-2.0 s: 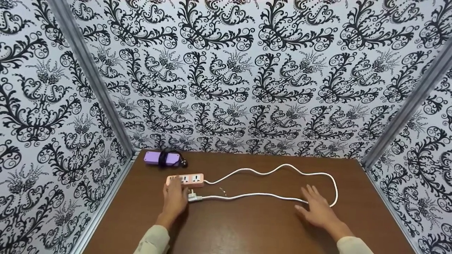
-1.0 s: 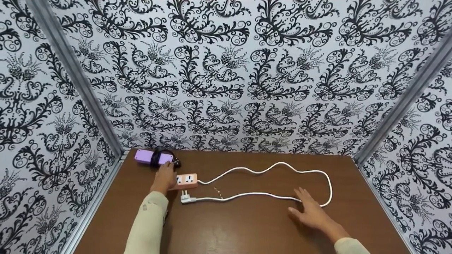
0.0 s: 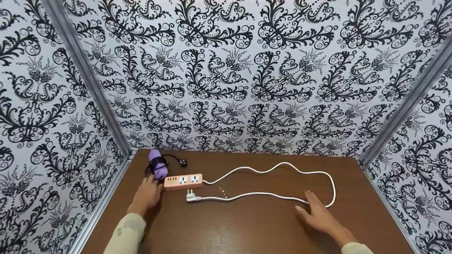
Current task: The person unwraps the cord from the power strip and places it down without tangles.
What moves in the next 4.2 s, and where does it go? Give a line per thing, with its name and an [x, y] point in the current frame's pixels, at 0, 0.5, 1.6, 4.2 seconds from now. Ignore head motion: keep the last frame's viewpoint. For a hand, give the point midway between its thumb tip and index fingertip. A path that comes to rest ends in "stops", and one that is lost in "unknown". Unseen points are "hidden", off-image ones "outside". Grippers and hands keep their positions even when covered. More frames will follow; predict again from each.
purple power strip with black cord: [157, 164] [148, 168] [145, 148] [260, 144]
left hand: [161, 187] [148, 184] [139, 161] [242, 153]
right hand: [302, 201] [299, 201] [303, 202] [231, 176]

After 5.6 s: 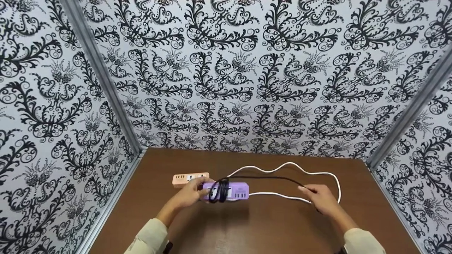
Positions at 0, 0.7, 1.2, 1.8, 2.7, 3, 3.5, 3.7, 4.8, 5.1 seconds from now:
purple power strip with black cord: [226, 191] [208, 177] [203, 178] [215, 182] [258, 208] [254, 211] [237, 195] [232, 191] [222, 191] [226, 195]
left hand: [213, 190] [197, 184] [195, 187] [205, 190] [237, 206] [239, 206] [226, 193] [220, 191] [214, 198] [218, 202]
right hand: [300, 192] [307, 209] [314, 229] [309, 229] unknown

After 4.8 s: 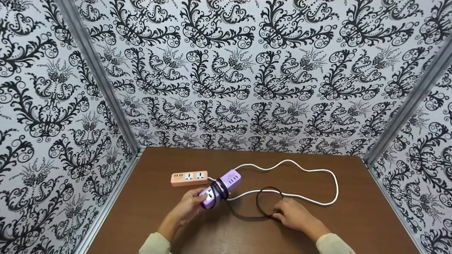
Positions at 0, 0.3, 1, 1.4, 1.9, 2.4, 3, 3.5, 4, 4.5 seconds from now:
purple power strip with black cord: [220, 188] [224, 193] [233, 189] [232, 185] [236, 188] [232, 194] [220, 183] [218, 184] [223, 183] [228, 185]
left hand: [213, 196] [216, 199] [223, 193] [223, 189] [226, 192] [222, 196] [212, 187] [211, 187] [213, 187] [220, 188]
right hand: [275, 215] [272, 216] [249, 208] [245, 203] unknown

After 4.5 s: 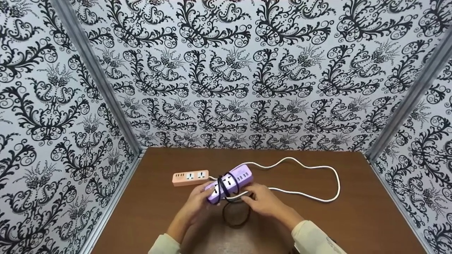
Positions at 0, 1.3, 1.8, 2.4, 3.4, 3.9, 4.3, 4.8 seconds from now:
purple power strip with black cord: [229, 183] [234, 188] [221, 180] [215, 182] [231, 184] [236, 184] [243, 195] [229, 191]
left hand: [221, 187] [224, 190] [211, 184] [206, 186] [222, 186] [226, 186] [233, 193] [219, 190]

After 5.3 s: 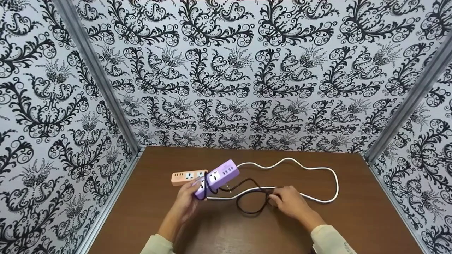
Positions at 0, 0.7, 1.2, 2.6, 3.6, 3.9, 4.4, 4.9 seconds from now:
purple power strip with black cord: [216, 179] [217, 182] [228, 187] [239, 198] [215, 188] [218, 190] [224, 192] [230, 196]
left hand: [204, 182] [207, 185] [218, 189] [228, 197] [206, 191] [208, 193] [214, 194] [221, 196]
right hand: [274, 201] [273, 214] [259, 200] [258, 200] [270, 210] [268, 213] [250, 200] [243, 207]

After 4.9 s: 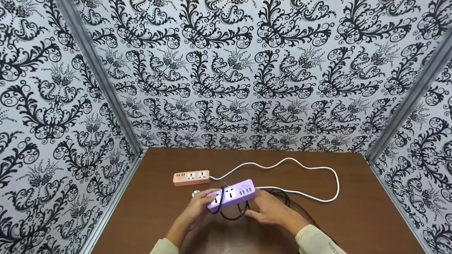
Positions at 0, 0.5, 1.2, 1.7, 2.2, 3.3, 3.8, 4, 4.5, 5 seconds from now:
purple power strip with black cord: [231, 195] [230, 196] [209, 194] [164, 191] [166, 202] [169, 208] stops
left hand: [222, 196] [220, 195] [198, 194] [170, 198] [175, 207] [194, 213] [301, 244] unknown
right hand: [244, 206] [255, 221] [273, 183] [277, 191] [270, 203] [308, 196] [276, 197] [273, 201] [279, 203] [296, 214]

